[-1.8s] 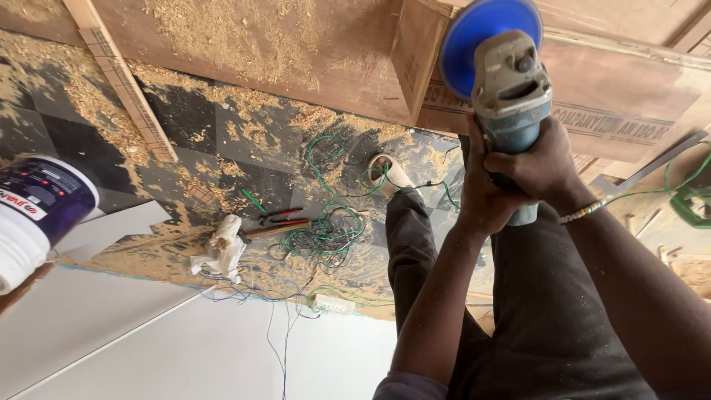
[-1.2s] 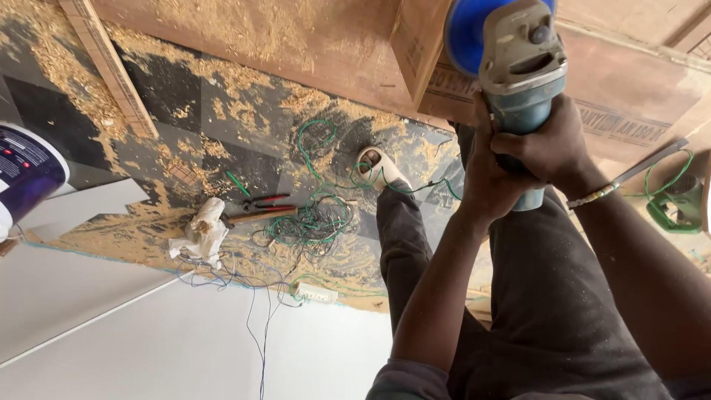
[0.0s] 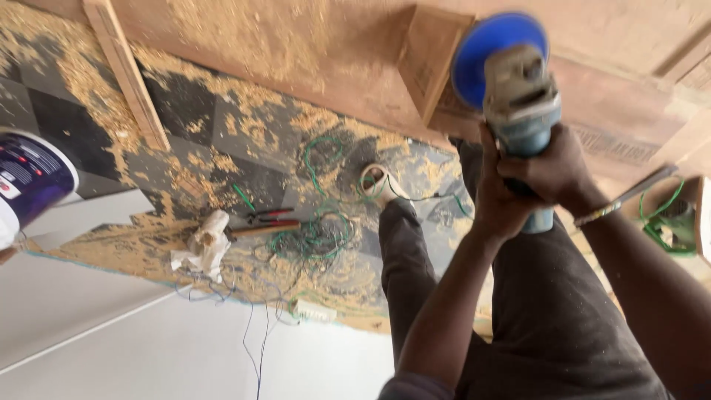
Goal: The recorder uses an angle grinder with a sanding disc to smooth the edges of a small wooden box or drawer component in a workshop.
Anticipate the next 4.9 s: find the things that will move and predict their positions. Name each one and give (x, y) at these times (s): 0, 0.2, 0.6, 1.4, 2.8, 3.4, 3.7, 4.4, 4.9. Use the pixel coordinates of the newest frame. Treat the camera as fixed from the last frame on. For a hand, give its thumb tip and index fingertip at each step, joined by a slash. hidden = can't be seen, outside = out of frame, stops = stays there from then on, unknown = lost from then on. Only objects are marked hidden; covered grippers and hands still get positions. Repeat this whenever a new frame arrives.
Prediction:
teal angle grinder with blue sanding disc: (521, 116) (517, 103) (542, 112) (563, 124) (545, 134) (515, 112) (591, 137) (588, 138) (496, 111)
left hand: (559, 195)/(476, 120) (559, 191)/(471, 113) (571, 201)/(494, 122) (577, 214)/(514, 124) (556, 220)/(507, 134) (550, 207)/(485, 119) (590, 223)/(585, 147) (592, 221)/(576, 138) (537, 201)/(503, 139)
right hand: (504, 160)/(512, 132) (501, 155)/(509, 121) (518, 161)/(525, 131) (528, 168)/(536, 140) (512, 173)/(524, 152) (495, 163)/(511, 134) (543, 178)/(552, 156) (546, 179)/(557, 157) (493, 157)/(504, 121)

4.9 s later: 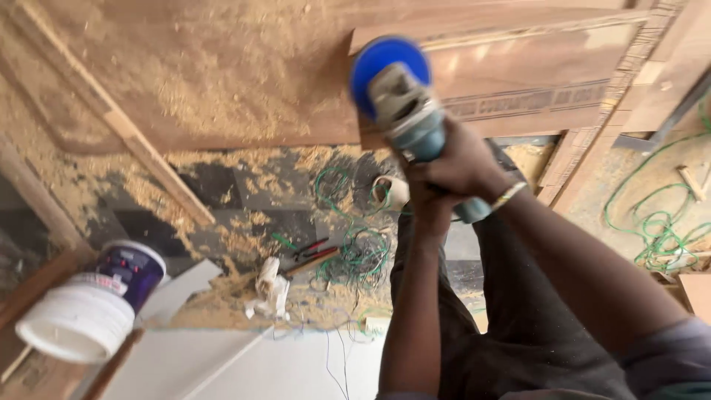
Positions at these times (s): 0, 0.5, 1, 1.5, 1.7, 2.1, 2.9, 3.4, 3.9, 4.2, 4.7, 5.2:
teal angle grinder with blue sanding disc: (413, 124) (595, 109) (462, 157) (427, 180) (432, 167) (418, 155) (518, 163) (423, 154) (605, 127) (484, 161) (581, 115) (460, 130)
left hand: (485, 193)/(439, 142) (614, 192)/(579, 118) (508, 216)/(441, 157) (481, 239)/(408, 185) (491, 234)/(458, 197) (479, 226)/(409, 172) (526, 225)/(478, 164) (478, 222)/(413, 163) (597, 209)/(577, 125) (532, 229)/(495, 167) (580, 201)/(560, 117) (515, 200)/(482, 151)
right hand: (420, 168)/(426, 129) (559, 159)/(566, 142) (455, 200)/(461, 165) (427, 217)/(434, 185) (426, 213)/(434, 181) (425, 201)/(434, 171) (492, 206)/(497, 182) (423, 196)/(436, 165) (558, 171)/(565, 150) (475, 203)/(479, 177) (540, 158)/(550, 136) (459, 171)/(473, 134)

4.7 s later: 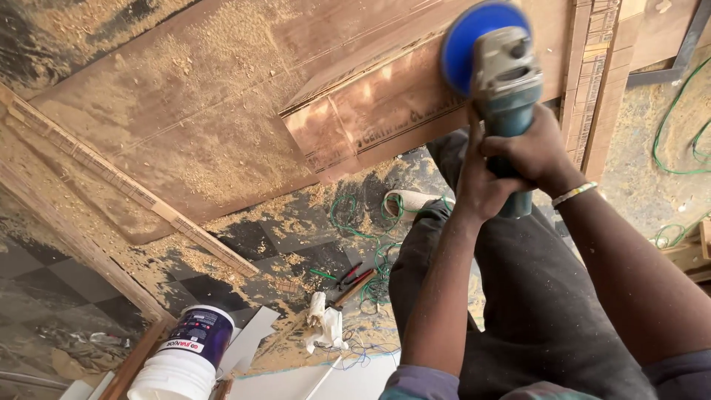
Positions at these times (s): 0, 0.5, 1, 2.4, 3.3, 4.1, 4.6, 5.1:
teal angle grinder with blue sanding disc: (508, 97) (393, 147) (554, 78) (533, 89) (357, 143) (344, 131) (395, 180) (534, 171)
left hand: (533, 182)/(488, 105) (467, 198)/(425, 158) (589, 163)/(530, 74) (560, 171)/(497, 82) (424, 197)/(331, 164) (409, 191)/(333, 161) (453, 239)/(407, 196) (549, 243)/(521, 177)
right hand: (481, 150)/(491, 123) (398, 186)/(409, 146) (523, 138)/(539, 108) (507, 141)/(519, 115) (370, 184)/(372, 156) (372, 175)/(371, 152) (401, 218)/(400, 192) (513, 203)/(517, 181)

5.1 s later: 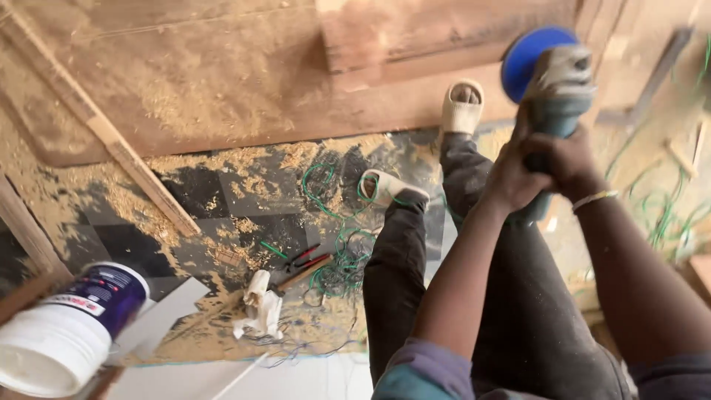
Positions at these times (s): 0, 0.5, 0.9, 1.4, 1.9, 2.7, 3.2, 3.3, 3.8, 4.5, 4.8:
teal angle grinder with blue sanding disc: (554, 109) (644, 160) (672, 180) (695, 195) (665, 188) outside outside outside outside (554, 129) (521, 117)
plywood drawer box: (444, 31) (444, 31) (444, 31) (443, 19) (447, 31) outside (365, 14) (357, 38) (346, 93) (347, 98) (348, 83)
left hand: (557, 183)/(541, 114) (619, 230)/(627, 138) (575, 149)/(580, 136) (483, 30)/(456, 36) (418, 72)/(428, 62) (371, 37)/(377, 24) (447, 46)/(420, 45) (428, 65)/(411, 64) (388, 127)/(385, 123) (230, 148)/(247, 130) (242, 128)/(252, 110)
right hand: (524, 144)/(530, 126) (610, 186)/(614, 164) (663, 199)/(646, 176) (696, 214)/(667, 199) (672, 195)/(647, 181) outside/(703, 127) outside outside outside/(692, 130) (578, 149)/(542, 135) (533, 137)/(509, 132)

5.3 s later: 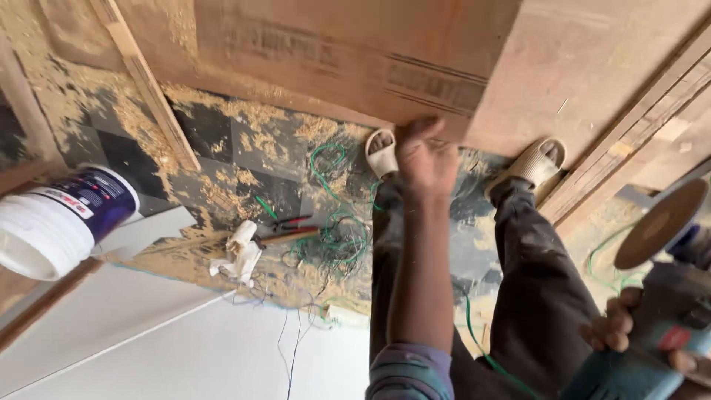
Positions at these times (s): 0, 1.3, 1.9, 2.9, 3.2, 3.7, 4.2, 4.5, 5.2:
teal angle grinder with blue sanding disc: (664, 311) (514, 248) (417, 206) (392, 107) (411, 106) (390, 97) (397, 89) (389, 86) (422, 121)
plywood drawer box: (355, 56) (476, 60) stops
left hand: (426, 124)/(416, 109) (521, 364)/(464, 273) (436, 305)/(378, 221) (412, 147)/(358, 118) (429, 146)/(377, 119) (407, 138)/(360, 114) (412, 132)/(365, 104) (409, 126)/(358, 104) (435, 160)/(380, 139)
right hand: (682, 357)/(639, 306) (475, 291)/(484, 251) (401, 257)/(411, 229) (399, 157)/(412, 136) (410, 159)/(425, 131) (392, 152)/(412, 118) (401, 145)/(421, 114) (396, 142)/(413, 115) (419, 170)/(437, 139)

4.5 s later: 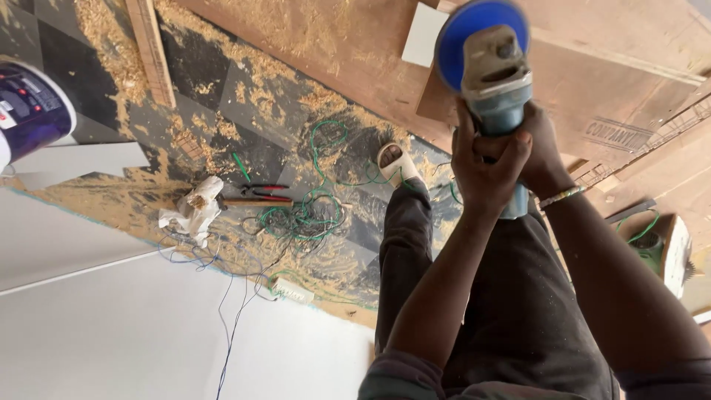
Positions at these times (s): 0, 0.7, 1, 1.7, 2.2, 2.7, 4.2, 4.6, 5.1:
teal angle grinder with blue sanding disc: (497, 91) (514, 132) (501, 123) (542, 137) (557, 129) (605, 149) (640, 140) (534, 101) (617, 134)
left hand: (527, 137)/(459, 98) (536, 174)/(474, 138) (528, 166)/(468, 129) (578, 179)/(508, 129) (586, 174)/(522, 129) (628, 195)/(572, 144) (661, 186)/(601, 136) (569, 146)/(509, 100) (649, 176)/(587, 123)
right hand: (477, 144)/(493, 123) (487, 175)/(504, 150) (479, 169)/(495, 148) (512, 177)/(528, 151) (527, 174)/(545, 148) (556, 178)/(565, 165) (589, 175)/(596, 160) (505, 147)/(527, 119) (573, 172)/(589, 153)

